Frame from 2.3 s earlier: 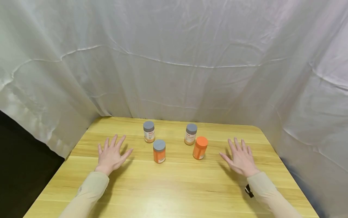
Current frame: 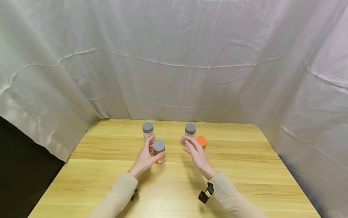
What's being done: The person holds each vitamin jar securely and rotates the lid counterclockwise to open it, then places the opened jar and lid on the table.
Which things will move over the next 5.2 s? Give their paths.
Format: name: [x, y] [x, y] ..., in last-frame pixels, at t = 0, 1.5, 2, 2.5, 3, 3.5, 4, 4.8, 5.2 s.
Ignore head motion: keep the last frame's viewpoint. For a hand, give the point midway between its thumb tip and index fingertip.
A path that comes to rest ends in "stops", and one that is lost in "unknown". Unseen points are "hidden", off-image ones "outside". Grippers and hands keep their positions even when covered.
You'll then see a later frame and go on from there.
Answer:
orange vitamin jar: [159, 156] [163, 158] [163, 162] [165, 163] [166, 163] stops
gray lid of the orange jar: [159, 145] [164, 149] [167, 154] [170, 157] [174, 156] stops
left hand: [160, 143] [169, 158] [168, 164] [170, 167] stops
right hand: [185, 139] [176, 147] [174, 149] [173, 150] [173, 154] stops

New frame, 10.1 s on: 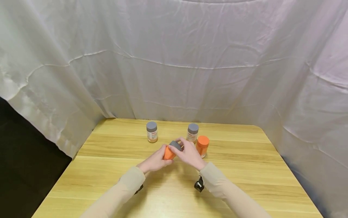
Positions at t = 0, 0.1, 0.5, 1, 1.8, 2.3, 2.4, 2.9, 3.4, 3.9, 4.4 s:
right hand: [173, 145] [173, 145] [173, 145] [174, 145] [175, 140] [176, 137] [175, 138] [174, 141] stops

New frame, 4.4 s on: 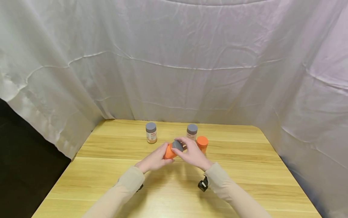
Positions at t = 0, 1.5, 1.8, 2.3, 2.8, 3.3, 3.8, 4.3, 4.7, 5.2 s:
right hand: [174, 144] [177, 151] [176, 149] [178, 141] [178, 139] [175, 141] [175, 142] [175, 143] [175, 145] [176, 147]

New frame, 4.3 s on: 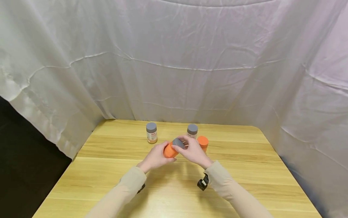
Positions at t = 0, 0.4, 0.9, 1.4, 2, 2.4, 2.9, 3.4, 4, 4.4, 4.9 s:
right hand: [175, 143] [176, 145] [176, 147] [178, 149] [178, 152] [179, 151] [177, 151] [178, 146] stops

